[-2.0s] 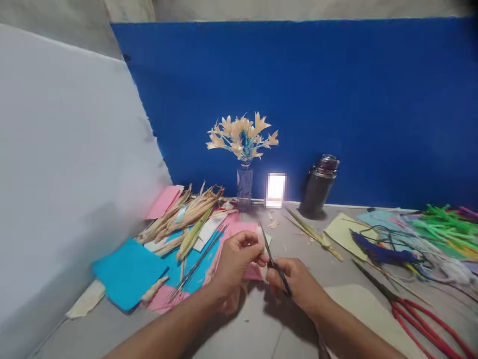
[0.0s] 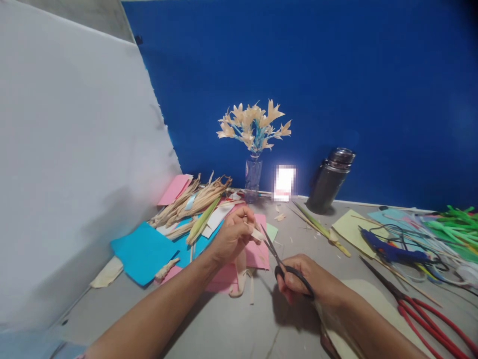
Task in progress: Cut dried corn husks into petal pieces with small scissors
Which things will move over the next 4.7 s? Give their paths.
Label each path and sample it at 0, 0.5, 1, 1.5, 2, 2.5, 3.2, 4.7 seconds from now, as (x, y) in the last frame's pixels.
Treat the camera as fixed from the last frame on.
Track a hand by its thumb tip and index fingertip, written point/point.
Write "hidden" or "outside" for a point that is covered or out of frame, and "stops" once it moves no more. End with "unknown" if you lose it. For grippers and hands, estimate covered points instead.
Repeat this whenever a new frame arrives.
small black-handled scissors: (280, 263) (279, 268) (278, 266) (278, 267) (278, 265) (300, 237) (305, 238) (294, 242)
small corn husk petal piece: (255, 234) (255, 235) (255, 234) (255, 235) (256, 234) (271, 226) (286, 244) (275, 246)
left hand: (255, 233)/(253, 222) (253, 234)/(253, 221) (253, 232)/(251, 220) (254, 232)/(252, 220) (255, 231)/(251, 219) (270, 231)/(263, 230) (285, 249)/(279, 254) (277, 241)/(268, 244)
right hand: (279, 283)/(286, 297) (275, 286)/(290, 301) (275, 287)/(290, 297) (273, 283)/(286, 297) (270, 281)/(290, 295) (281, 246)/(285, 244) (286, 248)/(289, 247) (278, 255)/(283, 256)

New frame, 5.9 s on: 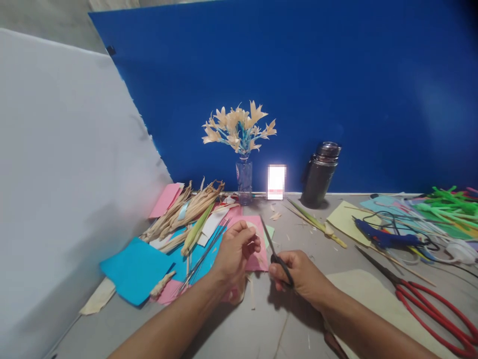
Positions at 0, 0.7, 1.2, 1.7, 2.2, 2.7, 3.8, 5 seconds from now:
small black-handled scissors: (275, 256) (298, 236) (280, 249) (271, 258) (271, 259) (270, 261) (295, 238) (281, 254)
small corn husk petal piece: (252, 229) (281, 260) (266, 237) (261, 239) (260, 237) (258, 235) (272, 245) (267, 243)
left hand: (258, 229)/(251, 235) (280, 264)/(275, 265) (268, 239)/(263, 246) (259, 231)/(255, 237) (261, 233)/(257, 240) (260, 234)/(256, 242) (271, 243)/(264, 247) (263, 241)/(258, 244)
right hand: (264, 269)/(279, 284) (285, 255)/(287, 250) (272, 253)/(273, 271) (267, 266)/(269, 287) (268, 270)/(273, 291) (266, 272)/(277, 292) (275, 254)/(281, 245) (275, 268)/(279, 276)

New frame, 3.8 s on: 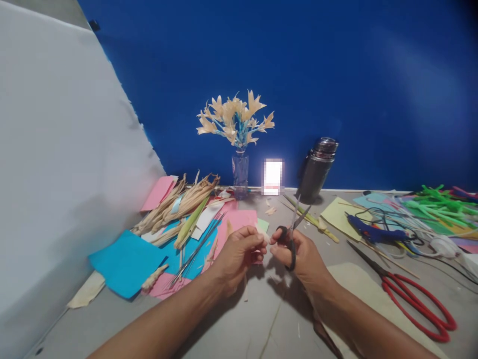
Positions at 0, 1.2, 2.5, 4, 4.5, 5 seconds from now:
small black-handled scissors: (290, 232) (276, 249) (275, 258) (272, 245) (291, 232) (270, 246)
small corn husk petal piece: (267, 239) (262, 237) (253, 234) (263, 230) (272, 239) (262, 226)
left hand: (266, 237)/(259, 241) (258, 235)/(252, 238) (250, 231)/(243, 233) (264, 236)/(258, 240) (272, 247)/(265, 249) (266, 235)/(260, 240)
right hand: (270, 248)/(275, 240) (269, 262)/(272, 269) (271, 274)/(290, 289) (263, 254)/(269, 273) (272, 245)/(274, 244) (267, 257)/(264, 274)

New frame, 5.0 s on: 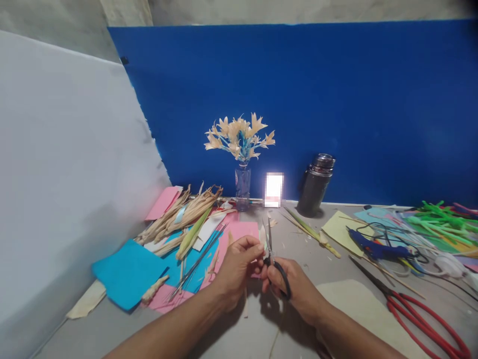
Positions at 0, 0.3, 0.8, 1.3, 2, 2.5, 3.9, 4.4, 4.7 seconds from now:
small black-handled scissors: (271, 258) (275, 255) (295, 241) (292, 246) (292, 240) (288, 248) (277, 274) stops
small corn husk petal piece: (263, 238) (263, 239) (266, 250) (277, 258) (275, 260) (264, 250) (252, 246) stops
left hand: (266, 247)/(261, 253) (265, 249)/(259, 252) (261, 255)/(255, 255) (277, 260)/(268, 267) (272, 261)/(267, 267) (262, 253)/(259, 252) (250, 249)/(249, 249) stops
right hand: (268, 269)/(265, 288) (266, 263)/(267, 278) (279, 254)/(279, 250) (274, 259)/(277, 252) (289, 251)/(279, 254) (275, 264)/(277, 265) (272, 291)/(290, 307) stops

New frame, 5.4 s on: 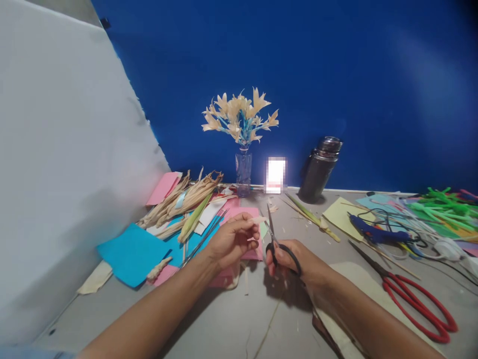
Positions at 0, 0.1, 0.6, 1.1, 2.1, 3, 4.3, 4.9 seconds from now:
small black-handled scissors: (273, 242) (273, 243) (292, 223) (312, 216) (280, 250) (288, 227) (286, 233) (294, 227)
small corn husk petal piece: (258, 219) (261, 221) (262, 228) (273, 204) stops
long dried corn husk: (235, 271) (235, 271) (235, 271) (235, 271) (235, 271) (235, 249) (263, 253) (278, 279)
left hand: (256, 227)/(250, 227) (259, 227)/(254, 229) (264, 229)/(265, 229) (276, 206)/(272, 204) (293, 274)/(292, 234) (233, 228)/(232, 232) (271, 235)/(264, 235) (278, 243)/(270, 246)
right hand: (273, 251)/(269, 267) (273, 252)/(266, 266) (287, 227)/(278, 241) (294, 221)/(306, 229) (285, 255)/(285, 260) (294, 233)/(295, 236) (287, 231)/(288, 240) (273, 235)/(285, 252)

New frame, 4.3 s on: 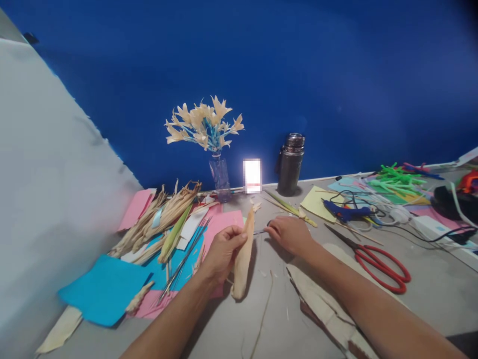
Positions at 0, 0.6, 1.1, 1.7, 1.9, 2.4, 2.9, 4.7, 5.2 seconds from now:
long dried corn husk: (243, 255) (260, 277) (253, 281) (251, 260) (251, 259) (248, 256) (251, 255) (204, 224) (207, 223)
left hand: (251, 236)/(245, 238) (258, 242)/(252, 246) (256, 241)/(255, 243) (250, 234)/(259, 245) (259, 241)/(260, 250) (251, 234)/(250, 252) (266, 261)/(254, 262) (204, 209)/(205, 217) (206, 209)/(207, 215)
right hand: (268, 228)/(271, 236) (253, 235)/(267, 249) (255, 240)/(269, 251) (254, 236)/(253, 240) (256, 230)/(252, 233) (254, 235)/(262, 247) (260, 247)/(265, 244) (249, 251)/(251, 253) (235, 240)/(231, 241)

